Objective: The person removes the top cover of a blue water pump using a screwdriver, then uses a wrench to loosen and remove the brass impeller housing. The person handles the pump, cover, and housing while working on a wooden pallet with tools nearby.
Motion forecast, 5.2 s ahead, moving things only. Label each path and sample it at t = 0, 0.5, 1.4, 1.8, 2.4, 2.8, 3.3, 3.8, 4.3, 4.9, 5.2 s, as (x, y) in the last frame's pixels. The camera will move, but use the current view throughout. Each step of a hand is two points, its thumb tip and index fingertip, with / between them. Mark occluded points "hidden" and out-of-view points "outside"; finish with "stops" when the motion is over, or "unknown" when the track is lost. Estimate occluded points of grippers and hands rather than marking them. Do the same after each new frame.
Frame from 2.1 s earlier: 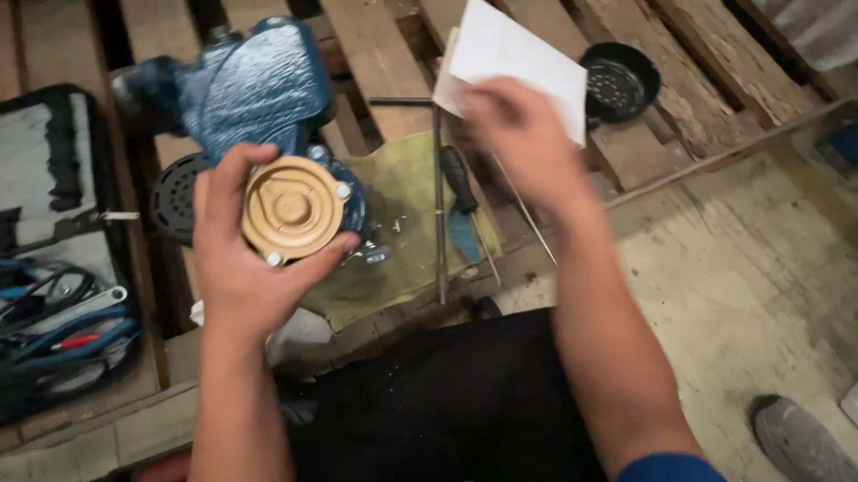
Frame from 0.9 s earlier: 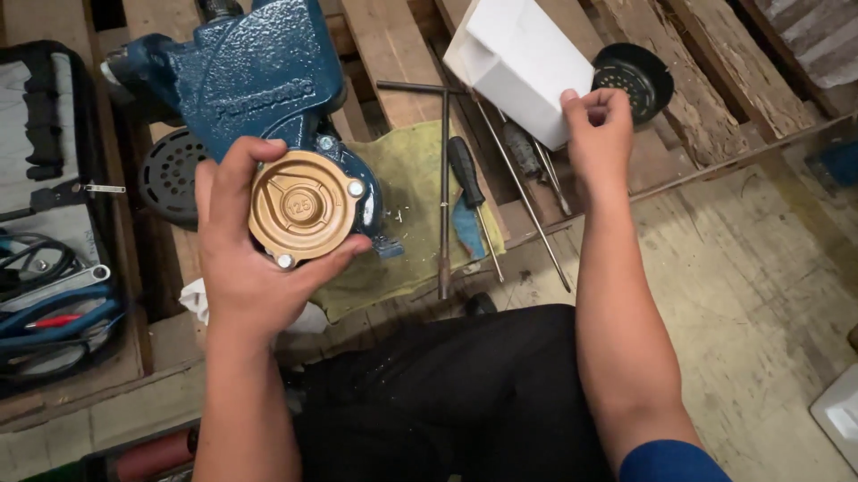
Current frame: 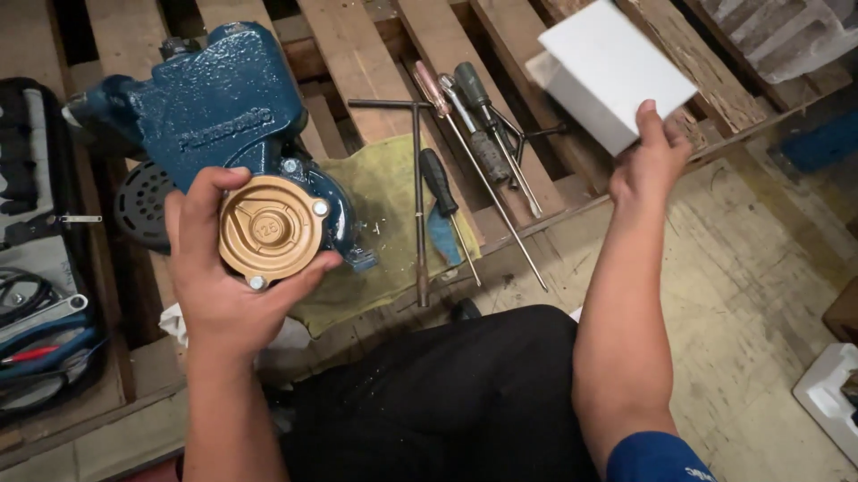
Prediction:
blue water pump with brass cover: (245, 154) (246, 154) (235, 151) (229, 158) (221, 163) (245, 154) (261, 151) (267, 153) (364, 213) (323, 185) (327, 168)
left hand: (334, 258)/(244, 177) (338, 259)/(246, 178) (338, 254)/(245, 175) (339, 256)/(251, 177) (337, 248)/(246, 176) (348, 253)/(259, 176) (353, 253)/(263, 174) (396, 248)/(310, 178) (317, 301)/(296, 234) (232, 234)/(207, 175) (266, 248)/(234, 213)
right hand: (652, 101)/(665, 116) (692, 112)/(714, 120) (484, 155)/(492, 138) (466, 135)/(473, 128) (483, 160)/(482, 161) (555, 142)/(550, 141) (536, 138)/(532, 116) (499, 108)/(495, 84) (410, 67)/(396, 84) (354, 37)/(302, 69) (323, 26)/(286, 63)

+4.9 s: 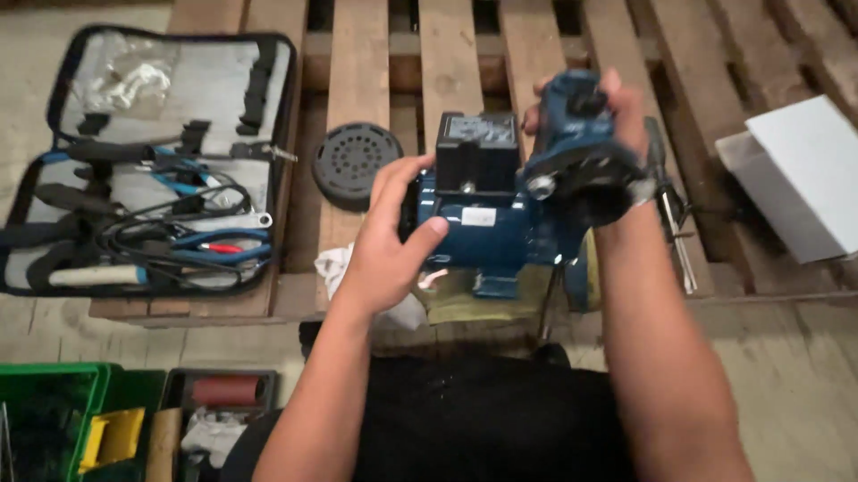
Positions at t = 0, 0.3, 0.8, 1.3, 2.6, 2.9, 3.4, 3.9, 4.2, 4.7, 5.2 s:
blue water pump with brass cover: (523, 201) (521, 185) (520, 177) (516, 173) (496, 206) (502, 212) (496, 206) (493, 206) (490, 205) (487, 203) (497, 208)
short black-handled screwdriver: (620, 253) (620, 253) (620, 253) (620, 253) (620, 253) (620, 253) (658, 264) (776, 277) (733, 282) (682, 217) (564, 127)
left hand: (440, 218)/(431, 160) (471, 241)/(454, 202) (479, 251)/(477, 230) (489, 256)/(490, 226) (453, 184)/(433, 141) (458, 193)/(434, 146) (456, 191)/(432, 144) (451, 193)/(428, 145) (448, 193)/(426, 142) (446, 190)/(425, 142) (454, 193)/(432, 148)
right hand: (610, 79)/(537, 93) (586, 63)/(527, 83) (606, 67)/(542, 84) (596, 58)/(527, 82) (692, 278)/(688, 260) (645, 293)/(652, 268) (653, 295)/(653, 303) (827, 351)/(813, 348) (732, 349)/(724, 342) (665, 304)/(650, 290) (567, 179)/(567, 178)

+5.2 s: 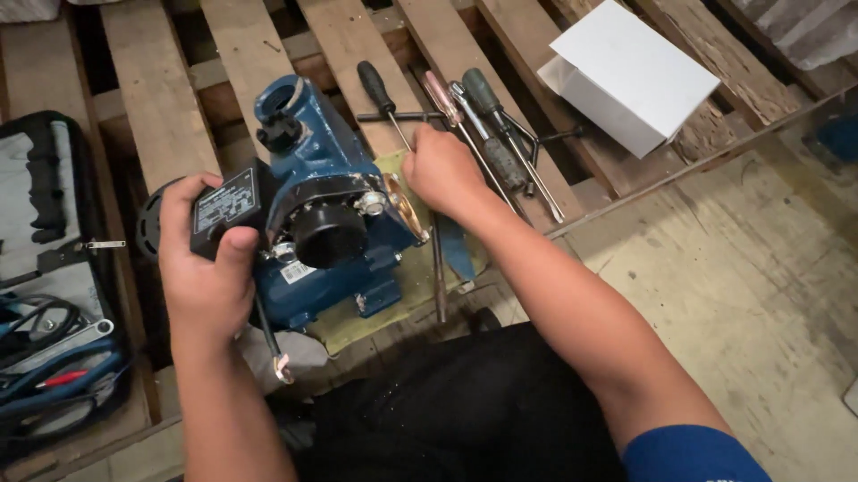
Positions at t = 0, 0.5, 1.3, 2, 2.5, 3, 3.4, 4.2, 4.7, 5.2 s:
blue water pump with brass cover: (315, 225) (319, 230) (305, 196) (286, 222) (269, 204) (261, 167) (258, 150) (256, 147) (240, 151) (247, 145)
left hand: (242, 236)/(222, 190) (244, 238)/(221, 191) (218, 145)/(197, 110) (213, 197)/(193, 150) (219, 237)/(155, 165) (236, 196)/(163, 136) (178, 117)/(166, 157) (337, 209)/(250, 129) (331, 218)/(237, 141) (335, 223)/(239, 149)
right hand: (414, 155)/(417, 154) (398, 155)/(421, 135) (368, 158)/(338, 139) (341, 164)/(330, 163) (275, 144)/(286, 146) (305, 106)/(295, 114) (275, 49)/(311, 101) (281, 66)/(300, 114) (539, 133)/(539, 129) (536, 125)/(545, 118)

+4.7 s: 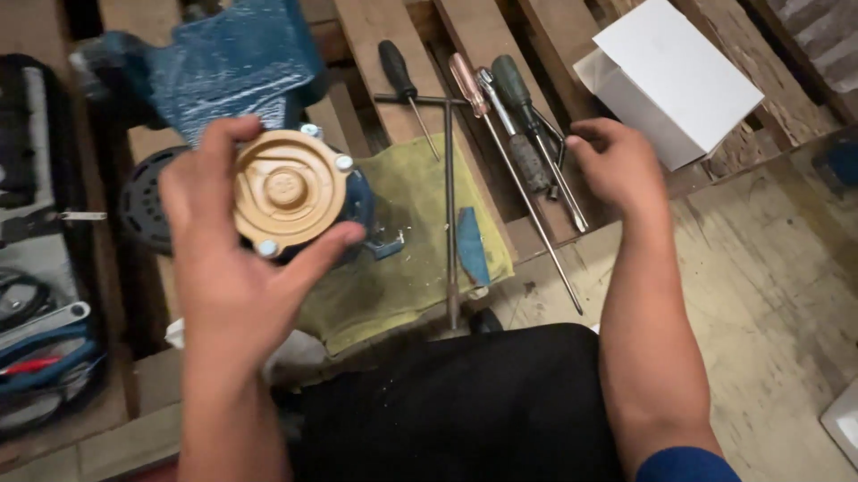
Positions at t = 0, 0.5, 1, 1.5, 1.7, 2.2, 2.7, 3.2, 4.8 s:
blue water pump with brass cover: (261, 141) (270, 134) (270, 139) (240, 139) (230, 142) (217, 144) (239, 142) (236, 149) (300, 147)
white cardboard box: (670, 83) (680, 77) (688, 74) (669, 85) stops
black Y-shaped socket wrench: (563, 139) (573, 131) (619, 104) (655, 91) (581, 50) (287, 82) (352, 106) (345, 96) (384, 88)
left hand: (361, 226)/(257, 127) (365, 232)/(260, 137) (366, 231)/(260, 137) (360, 232)/(260, 138) (348, 234)/(253, 145) (341, 232)/(245, 140) (348, 235)/(262, 138) (340, 241)/(260, 144) (191, 14)/(187, 27)
right hand: (574, 137)/(572, 132) (570, 128)/(579, 121) (621, 100)/(617, 91) (667, 75)/(734, 26) outside outside (302, 22)/outside (315, 43)/outside (356, 33)/outside

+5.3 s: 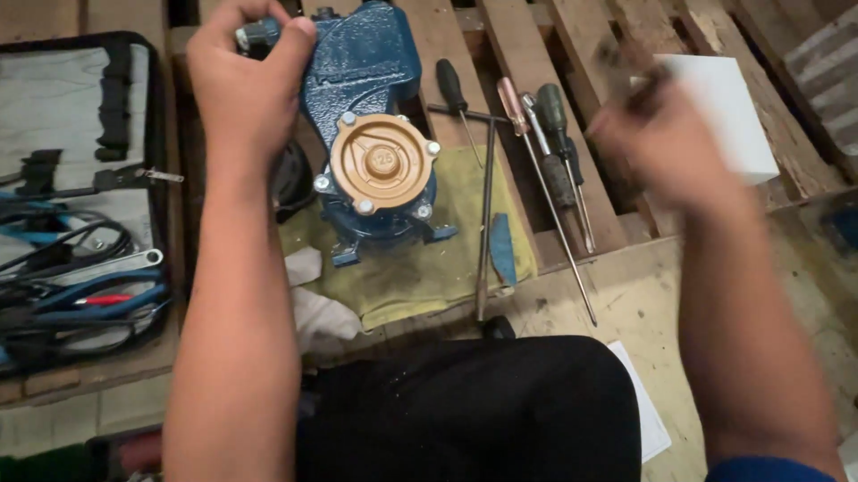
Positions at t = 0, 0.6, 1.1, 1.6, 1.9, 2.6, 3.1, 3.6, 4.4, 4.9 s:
black Y-shaped socket wrench: (637, 100) (512, 210) (504, 214) stops
chrome ratchet wrench with dark grip: (546, 151) (546, 151) (546, 151) (551, 142) (556, 127) (477, 192) (485, 186) (480, 188) (484, 172) (483, 164)
right hand: (619, 126)/(628, 70) (499, 218)/(515, 176) (552, 175)/(566, 169) (551, 164)/(572, 160) (560, 153)/(577, 142) (571, 235)/(561, 206) (567, 222)/(568, 185) (550, 247)/(543, 194) (545, 236)/(546, 203) (562, 225)/(557, 165)

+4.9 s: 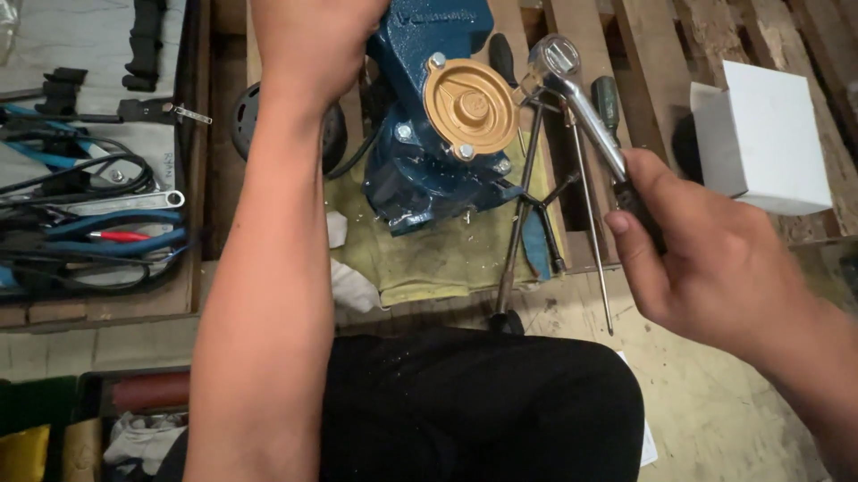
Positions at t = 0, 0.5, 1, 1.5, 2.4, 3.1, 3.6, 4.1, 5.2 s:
blue water pump with brass cover: hidden (424, 114) (449, 102) (448, 105) (442, 104) (449, 113) (450, 113) hidden (441, 84)
chrome ratchet wrench with dark grip: (603, 141) (603, 147) (602, 102) (544, 93) (539, 88) (597, 62) (597, 163) (603, 172) (586, 118)
right hand: (623, 225)/(629, 159) (631, 189)/(616, 152) (612, 141)/(596, 103) (561, 150)/(556, 70) (558, 155)/(551, 91) (616, 96)/(607, 108) (617, 203)/(623, 207) (620, 214)/(629, 222) (608, 152)/(642, 183)

